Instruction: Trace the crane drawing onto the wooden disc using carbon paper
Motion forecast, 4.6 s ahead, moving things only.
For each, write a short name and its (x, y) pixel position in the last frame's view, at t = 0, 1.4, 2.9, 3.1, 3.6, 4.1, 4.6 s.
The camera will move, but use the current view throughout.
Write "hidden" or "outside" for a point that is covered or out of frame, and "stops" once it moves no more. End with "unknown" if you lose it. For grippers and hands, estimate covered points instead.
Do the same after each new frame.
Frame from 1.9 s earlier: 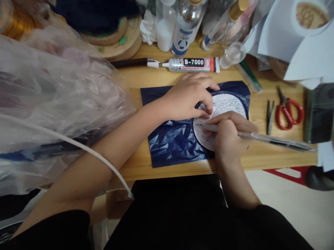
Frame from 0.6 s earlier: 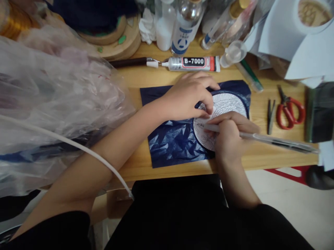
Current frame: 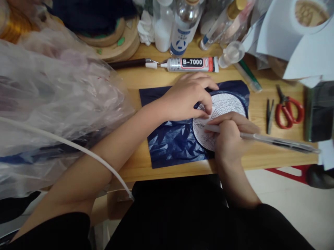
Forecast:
clear plastic pen: (260, 138) (267, 138) (262, 136) stops

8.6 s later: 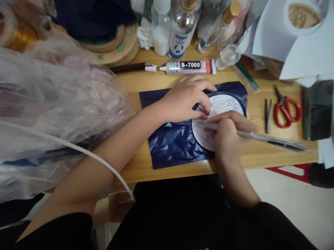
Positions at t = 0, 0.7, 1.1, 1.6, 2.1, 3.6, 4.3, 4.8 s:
clear plastic pen: (256, 137) (258, 136) (257, 136) (257, 137) (262, 139) (263, 137) stops

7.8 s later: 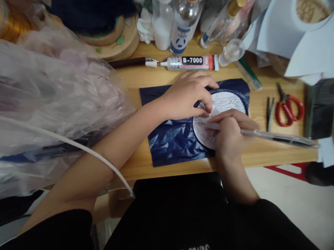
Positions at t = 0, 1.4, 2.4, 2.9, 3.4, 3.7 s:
clear plastic pen: (260, 134) (270, 138) (269, 136) stops

